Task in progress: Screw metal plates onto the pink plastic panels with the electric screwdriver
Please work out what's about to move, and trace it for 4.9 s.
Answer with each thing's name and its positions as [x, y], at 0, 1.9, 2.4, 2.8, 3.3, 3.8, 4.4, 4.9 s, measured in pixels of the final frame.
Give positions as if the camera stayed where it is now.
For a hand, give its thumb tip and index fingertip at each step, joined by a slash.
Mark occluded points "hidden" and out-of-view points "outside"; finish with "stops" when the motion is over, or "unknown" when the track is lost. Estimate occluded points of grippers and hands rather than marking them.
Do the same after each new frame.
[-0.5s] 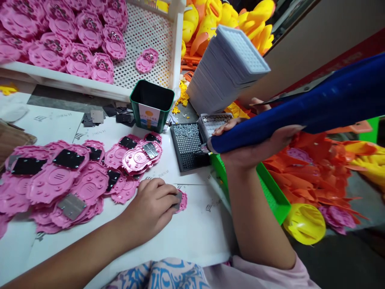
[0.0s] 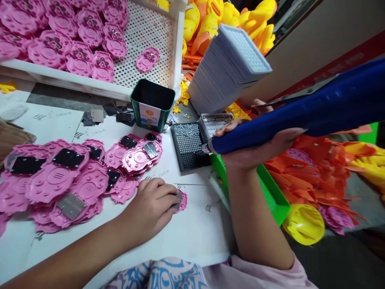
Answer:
blue electric screwdriver: [301, 114] [256, 203] [244, 211] [265, 184] [284, 117] [287, 112] [302, 109] [307, 115]
pink plastic panel: [176, 201] [176, 202] [176, 202] [176, 203] [173, 217] [173, 219] stops
gray metal plate: [178, 199] [178, 202] [177, 200] [176, 201] [178, 208] [176, 207] stops
left hand: [175, 203]/[181, 204] [175, 206]/[180, 206] [176, 205]/[178, 210] [176, 211]/[180, 205] [171, 209]/[176, 201] [173, 210]/[175, 201] [172, 214]/[176, 199] [174, 218]/[175, 200]
right hand: [302, 125]/[261, 107] [261, 186]/[228, 199] [241, 188]/[211, 211] [288, 184]/[270, 160] [305, 118]/[270, 100] [300, 121]/[255, 104] [302, 118]/[251, 104] [307, 129]/[246, 114]

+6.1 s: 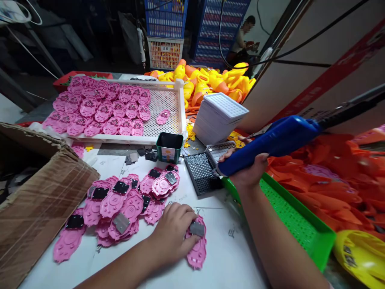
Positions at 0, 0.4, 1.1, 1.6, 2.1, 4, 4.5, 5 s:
blue electric screwdriver: [269, 144] [261, 144] [300, 144] [324, 213] [301, 221] [299, 219] hidden hidden
pink plastic panel: [196, 242] [196, 226] [194, 238] [198, 245] [199, 241] [197, 245] [195, 234] [194, 226]
left hand: [194, 236]/[197, 221] [197, 235]/[195, 217] [200, 231]/[193, 217] [203, 229]/[201, 223] [204, 234]/[200, 219] [200, 237]/[198, 221] unknown
right hand: [267, 153]/[237, 144] [253, 153]/[237, 140] [317, 159]/[254, 144] [364, 242]/[279, 196] [335, 257]/[250, 193] [325, 271]/[237, 195] unknown

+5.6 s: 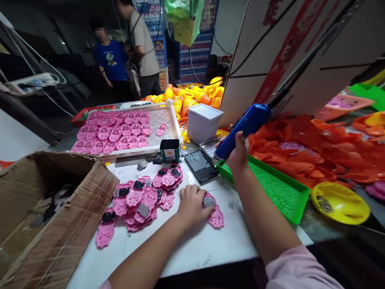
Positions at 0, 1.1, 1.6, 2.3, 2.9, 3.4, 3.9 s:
blue electric screwdriver: [242, 132] [233, 132] [250, 133] [237, 158] [236, 161] [235, 163] [244, 153]
left hand: [214, 208]/[208, 197] [208, 203]/[207, 192] [207, 201]/[205, 189] stops
right hand: [241, 132]/[230, 129] [231, 133]/[224, 137] [251, 136]/[229, 137] [245, 162]/[224, 154] [249, 164]/[225, 155] [248, 168]/[225, 159] [255, 165]/[222, 158]

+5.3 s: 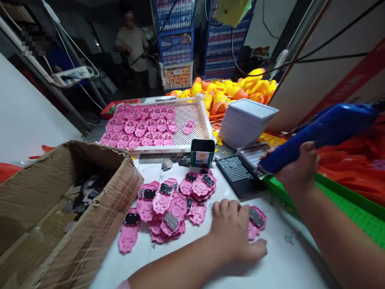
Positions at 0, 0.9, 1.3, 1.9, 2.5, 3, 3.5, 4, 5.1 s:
blue electric screwdriver: [316, 136] [373, 176] [360, 173] [354, 178] [363, 174] [366, 175] [364, 174] [357, 175] [361, 164]
pink plastic panel: [253, 224] [251, 220] [253, 220] [254, 220] [253, 220] [249, 219] [188, 183] [177, 185] [177, 188]
gray metal plate: [256, 218] [257, 218] [258, 217] [260, 218] [259, 219] [256, 217] [193, 179] [182, 180] [181, 181]
left hand: [268, 245]/[249, 211] [262, 231]/[245, 207] [262, 231]/[247, 209] [261, 231]/[247, 211] [259, 230]/[248, 211] [266, 240]/[249, 212] [204, 196]/[189, 178] [195, 194]/[178, 181] [193, 128]/[187, 123]
right hand: [315, 140]/[294, 142] outside/[316, 163] outside/[297, 163] [380, 192]/[300, 169] [373, 199]/[303, 172] outside/[314, 170] [383, 189]/[309, 171] [379, 187]/[310, 166] [377, 179]/[306, 157]

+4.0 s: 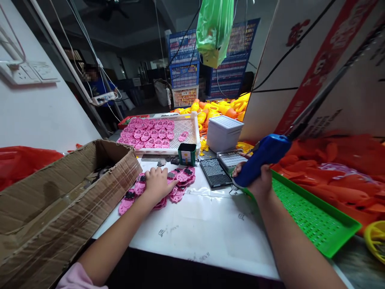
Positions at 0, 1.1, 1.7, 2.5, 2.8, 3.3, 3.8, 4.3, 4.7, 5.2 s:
pink plastic panel: [183, 136] [183, 136] [186, 126] [212, 214] [214, 214] [215, 217] stops
left hand: [176, 180]/[166, 172] [185, 137]/[182, 133] [186, 132]/[180, 124] [213, 229]/[207, 207] [214, 229]/[210, 209] [217, 232]/[211, 212] stops

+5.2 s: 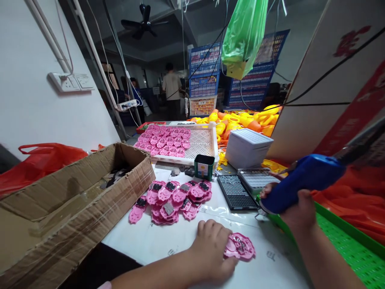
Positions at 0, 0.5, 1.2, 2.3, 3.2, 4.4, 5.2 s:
blue electric screwdriver: [303, 183] [306, 182] [308, 182] [315, 178] [320, 176] [321, 172] [322, 172]
pink plastic panel: [238, 246] [240, 247] [239, 244] [240, 238] [245, 238] [241, 241] [244, 242]
gray metal plate: hidden hidden hidden [178, 168] [249, 235] [245, 239] [249, 241]
left hand: [241, 266]/[233, 239] [241, 266]/[233, 238] [245, 266]/[234, 231] [182, 170]/[180, 168] [241, 235]/[253, 240] [242, 248]/[246, 246] [245, 245]/[254, 238]
right hand: [304, 190]/[272, 176] [305, 190]/[271, 173] [310, 191]/[278, 180] [315, 190]/[281, 180] [318, 188]/[280, 174] [317, 186]/[282, 174] [322, 188]/[285, 176]

